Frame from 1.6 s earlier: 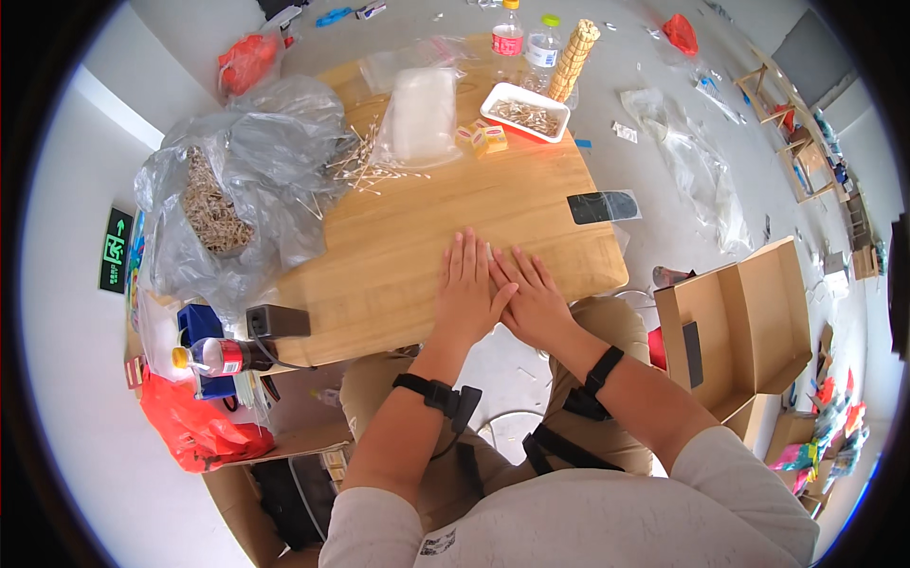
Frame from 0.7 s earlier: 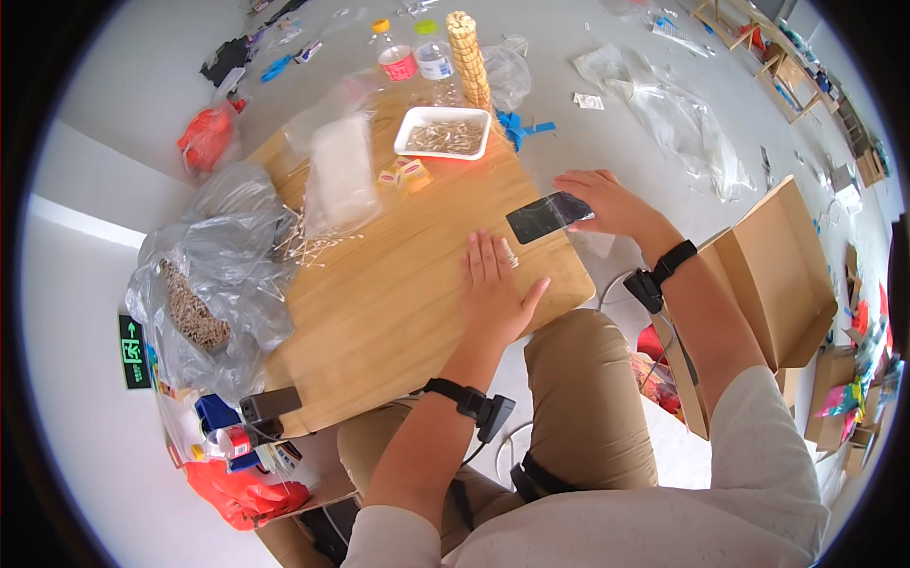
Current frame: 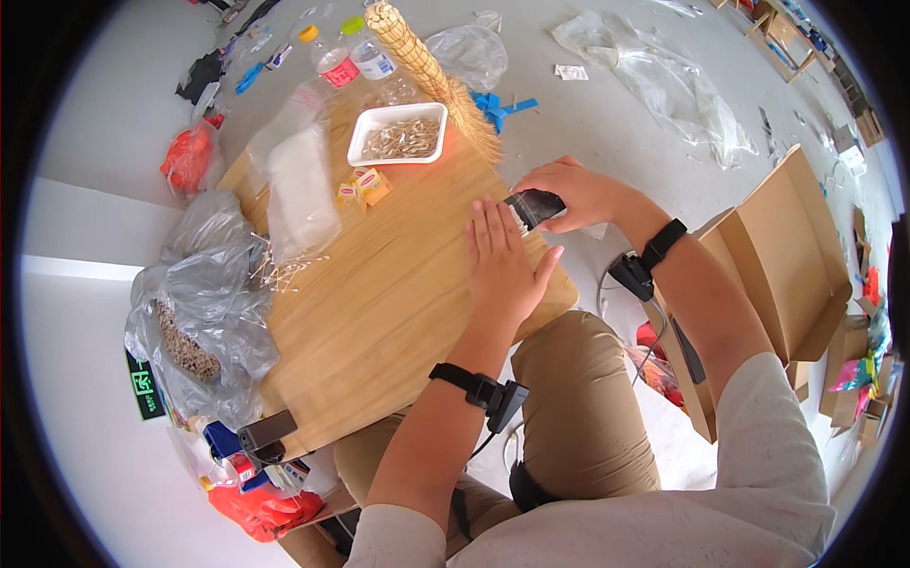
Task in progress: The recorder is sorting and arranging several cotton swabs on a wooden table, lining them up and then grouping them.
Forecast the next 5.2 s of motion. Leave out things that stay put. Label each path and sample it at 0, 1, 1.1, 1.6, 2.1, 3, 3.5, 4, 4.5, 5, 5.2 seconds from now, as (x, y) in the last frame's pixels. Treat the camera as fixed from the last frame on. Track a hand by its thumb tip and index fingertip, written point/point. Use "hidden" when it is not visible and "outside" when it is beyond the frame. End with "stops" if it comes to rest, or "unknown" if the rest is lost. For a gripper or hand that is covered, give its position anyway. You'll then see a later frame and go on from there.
bunch of cotton swabs: hidden (510, 216) (511, 217) (521, 210) (533, 208) (542, 199) stops
right hand: (556, 227)/(526, 195) (554, 228)/(525, 195) (553, 229)/(525, 196) (547, 232)/(523, 196) (550, 235)/(523, 197) (572, 185)/(567, 188) (573, 190)/(568, 193) (568, 173)/(566, 183) (562, 173)/(564, 181) (573, 177)/(568, 186) (576, 191)/(569, 196)

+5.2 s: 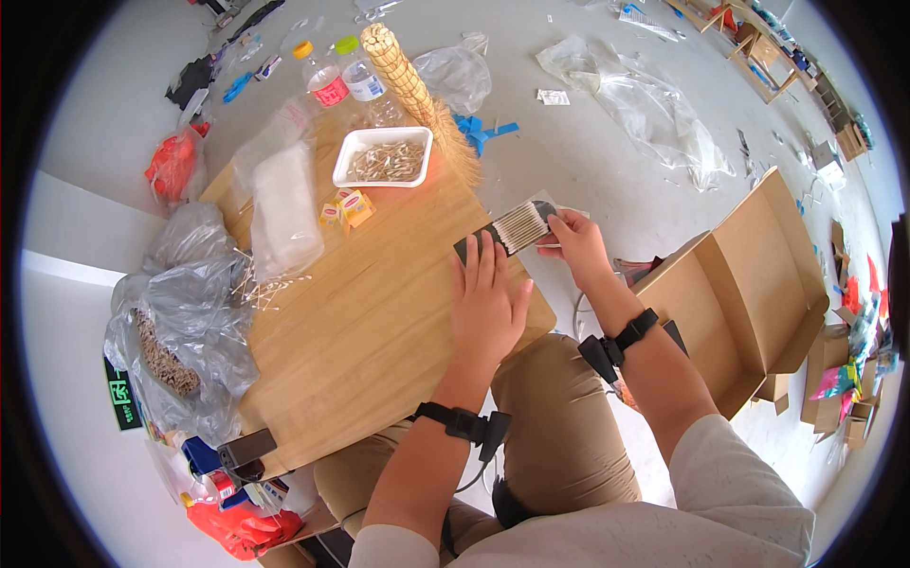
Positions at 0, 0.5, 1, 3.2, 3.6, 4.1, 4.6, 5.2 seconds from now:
bunch of cotton swabs: hidden hidden hidden hidden hidden (258, 305) (279, 284) (340, 354)

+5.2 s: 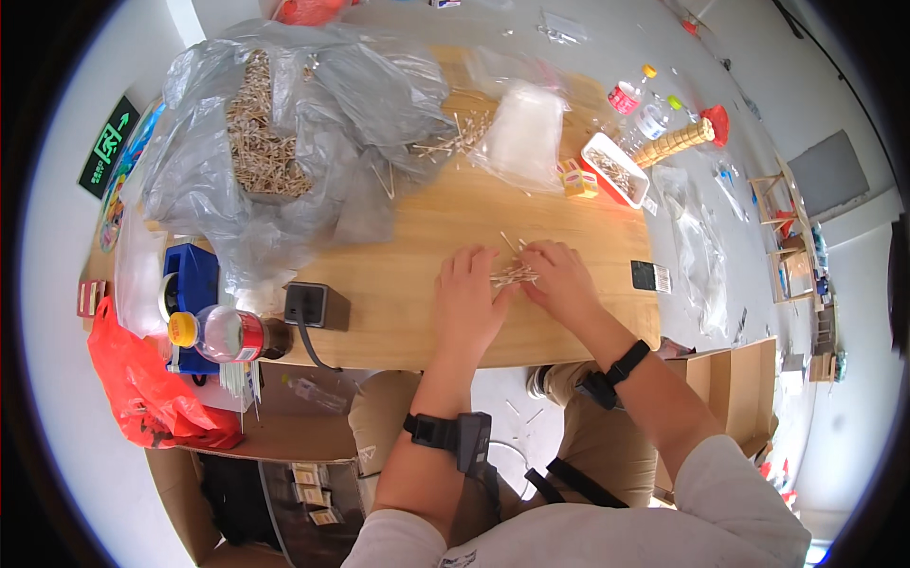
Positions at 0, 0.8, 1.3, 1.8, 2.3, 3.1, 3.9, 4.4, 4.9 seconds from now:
bunch of cotton swabs: (512, 274) (517, 277) (537, 285) (537, 288) (536, 288) (536, 292) (535, 293) (531, 291) (529, 286)
left hand: (512, 279)/(496, 250) (509, 289)/(509, 266) (517, 295)/(524, 277) (534, 309)/(533, 268) (530, 299)/(536, 271) (537, 302)/(541, 279) (544, 318)/(529, 268) (537, 322)/(524, 272) unknown
right hand: (537, 288)/(532, 260) (530, 291)/(521, 260) (568, 300)/(569, 264) (555, 310)/(559, 268) (550, 305)/(552, 276) (590, 266)/(571, 246) (579, 309)/(580, 283) (572, 306)/(572, 283) (572, 307)/(572, 284)

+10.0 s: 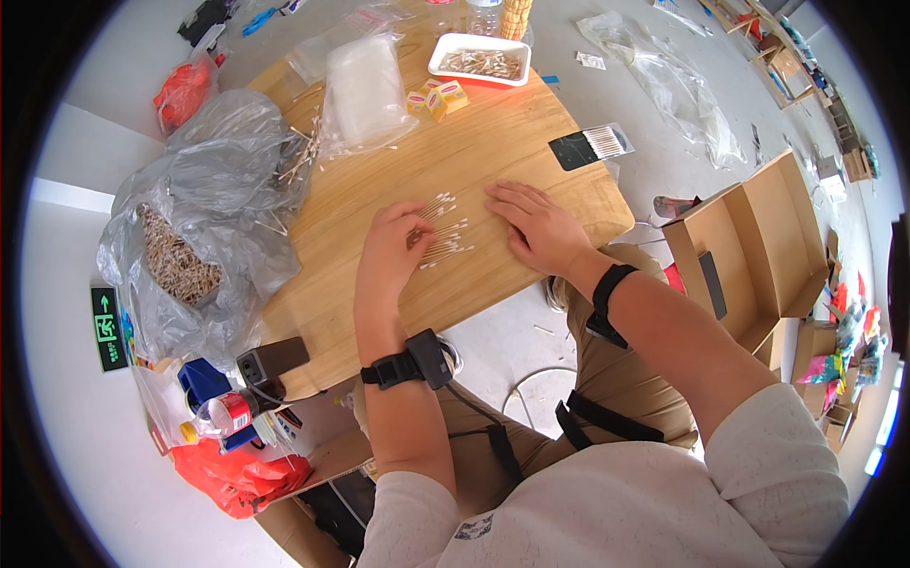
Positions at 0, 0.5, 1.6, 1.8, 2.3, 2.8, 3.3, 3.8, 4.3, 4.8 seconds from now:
bunch of cotton swabs: (441, 230) (439, 228) (428, 216) (428, 215) (428, 215) (435, 221) (446, 231) (441, 238) (443, 239) (434, 245)
a few cotton swabs: hidden hidden (451, 251) (436, 263) (344, 287) (356, 275) stops
left hand: (437, 236)/(435, 231) (436, 234)/(433, 223) (448, 261)/(446, 248) (432, 269)/(430, 260) (404, 249)/(387, 231) (481, 242)/(441, 207) (461, 247)/(454, 215) (389, 244)/(414, 205) (393, 239)/(423, 199) (366, 253)/(399, 208)

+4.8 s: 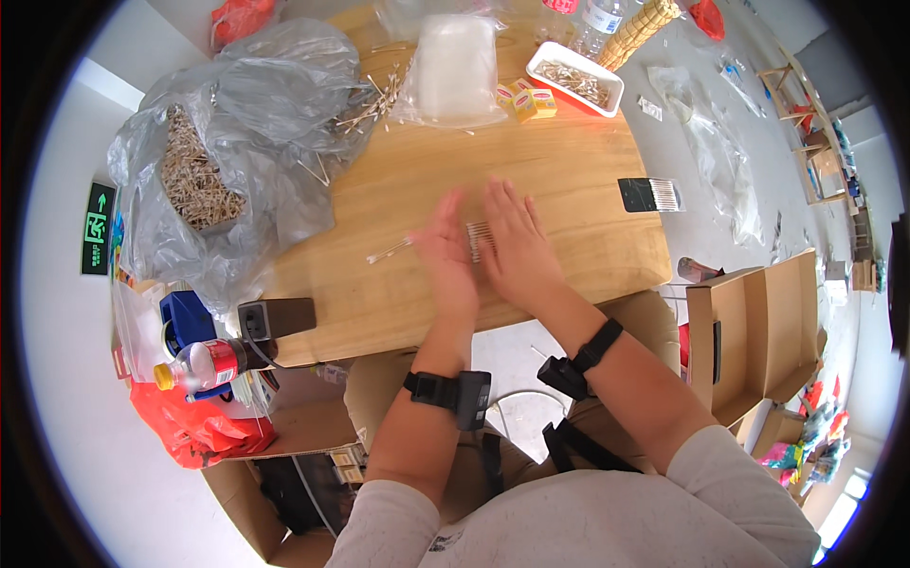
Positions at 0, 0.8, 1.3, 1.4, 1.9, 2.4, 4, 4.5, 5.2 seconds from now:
bunch of cotton swabs: (482, 240) (494, 237) (495, 236) (496, 235) (504, 232) (500, 228) (620, 191) (627, 188) (631, 189)
left hand: (415, 227)/(456, 191) (424, 231)/(466, 188) (436, 221)/(462, 190) (467, 217)/(464, 190) (533, 250)/(505, 203) (531, 256)/(501, 207) (641, 235)/(621, 177) (647, 228)/(627, 172) (621, 165)/(613, 151)
right hand: (492, 235)/(499, 190) (553, 209)/(528, 178) (548, 207)/(524, 180) (556, 210)/(540, 181) (541, 297)/(537, 252) (510, 304)/(515, 248) (658, 183)/(646, 179) (660, 177)/(652, 169) (659, 177)/(656, 173)

